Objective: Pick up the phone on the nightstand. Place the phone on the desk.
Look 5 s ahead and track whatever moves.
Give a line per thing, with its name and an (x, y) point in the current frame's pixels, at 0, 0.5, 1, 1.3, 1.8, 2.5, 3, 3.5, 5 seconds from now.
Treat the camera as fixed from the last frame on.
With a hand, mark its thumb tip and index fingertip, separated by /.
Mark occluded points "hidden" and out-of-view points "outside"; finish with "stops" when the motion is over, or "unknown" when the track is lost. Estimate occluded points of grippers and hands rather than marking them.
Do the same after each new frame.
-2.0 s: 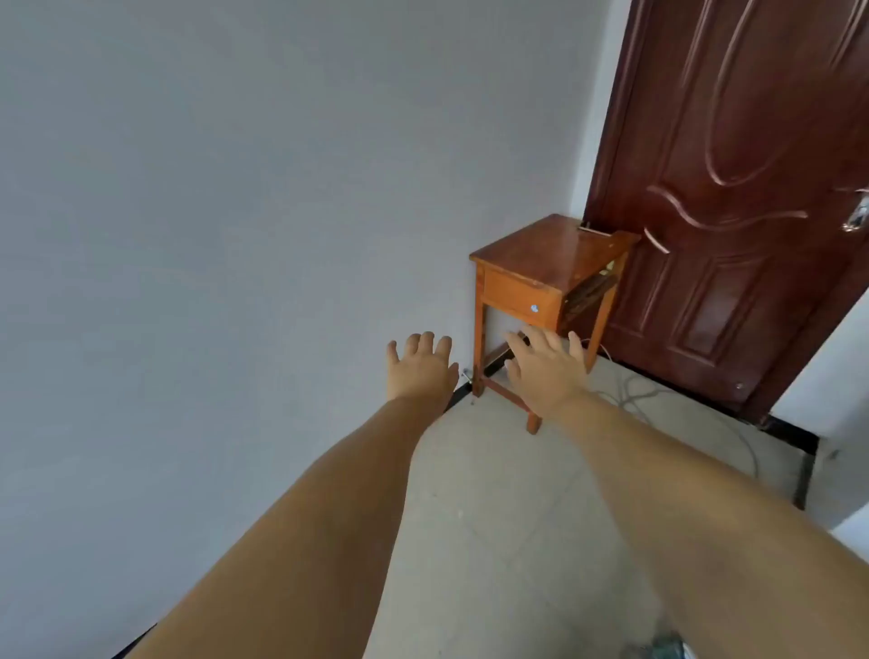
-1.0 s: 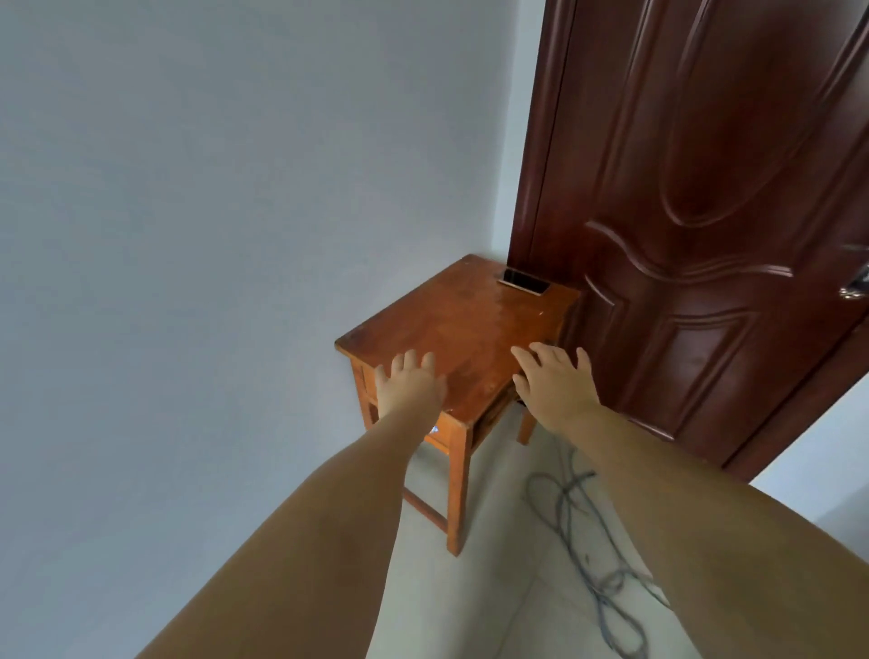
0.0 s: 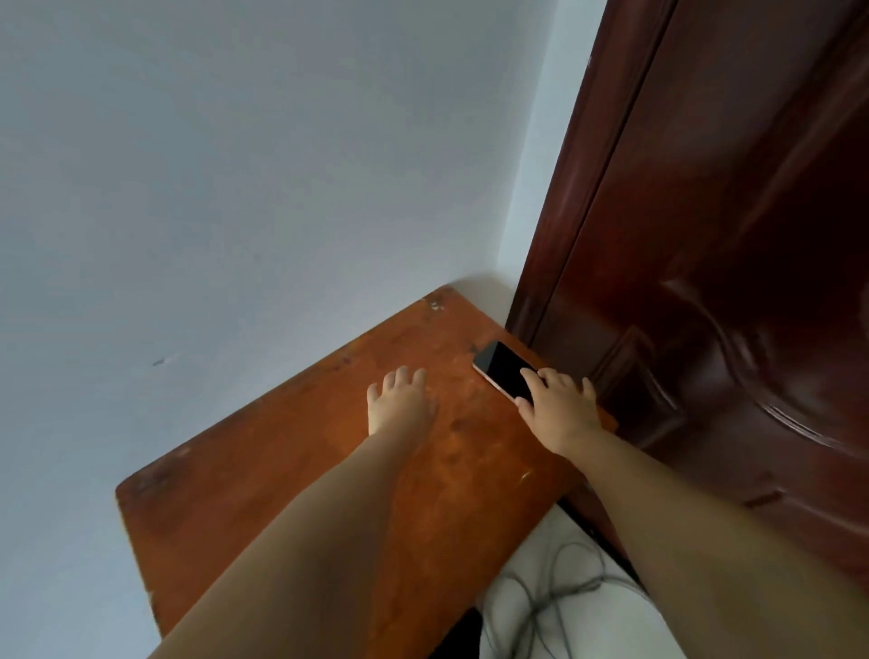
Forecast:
black smartphone: (506, 371) (508, 371) (495, 336) (431, 378) outside hidden hidden hidden hidden
left hand: (433, 388)/(422, 363) (442, 381)/(426, 361) (423, 371)/(405, 343) (343, 436)/(317, 400) outside unknown
right hand: (518, 394)/(524, 363) (502, 399)/(539, 366) (496, 369)/(528, 332) (435, 420)/(466, 357) outside unknown

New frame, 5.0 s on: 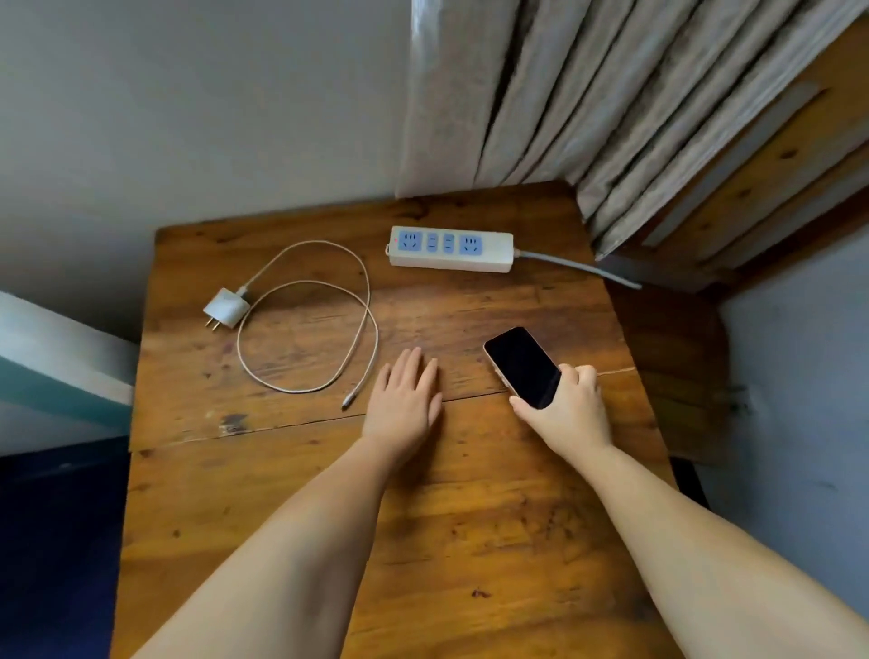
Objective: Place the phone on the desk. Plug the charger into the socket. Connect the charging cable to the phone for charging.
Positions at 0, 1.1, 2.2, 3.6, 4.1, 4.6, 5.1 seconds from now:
black smartphone: (524, 367) (519, 390) stops
white charger with cable: (299, 317) (299, 317) (450, 297) (433, 315) (427, 303) (469, 289) (494, 293)
left hand: (441, 390)/(432, 353) (347, 408)/(335, 404) (301, 273)/(317, 268) (305, 296)/(321, 291) (344, 295)/(357, 290) (450, 371)/(468, 377) (495, 383)/(515, 376)
right hand: (511, 394)/(556, 370) (267, 312)/(245, 285) (459, 240)/(459, 211) (446, 247)/(458, 228) (381, 242)/(376, 229) (497, 347)/(492, 354) (527, 349)/(522, 355)

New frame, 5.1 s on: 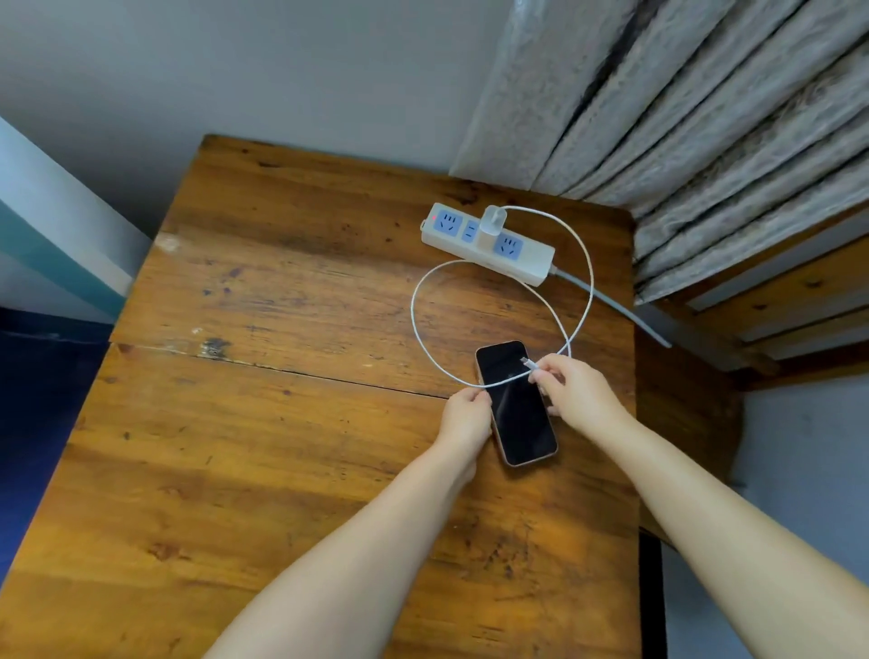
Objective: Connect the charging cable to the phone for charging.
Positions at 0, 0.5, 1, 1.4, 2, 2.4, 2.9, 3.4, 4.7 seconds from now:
black smartphone: (516, 404) (350, 367) (257, 292) (266, 283) (262, 267) (267, 278) (265, 289) (255, 292) (224, 323)
white charger with cable: (516, 302) (493, 281) (470, 301) (473, 304) (474, 306) (463, 312) stops
left hand: (486, 393)/(509, 393) (355, 357)/(352, 345) (261, 283)/(270, 279) (270, 273)/(276, 261) (268, 257)/(284, 242) (201, 257)/(285, 249) (215, 264)/(280, 256) (211, 269)/(270, 259) (165, 234)/(217, 273)
right hand: (531, 369)/(524, 374) (457, 306)/(448, 315) (315, 342)/(292, 360) (327, 342)/(310, 368) (334, 322)/(319, 346) (332, 309)/(308, 326) (330, 319)/(307, 319) (324, 326)/(304, 316) (296, 338)/(278, 330)

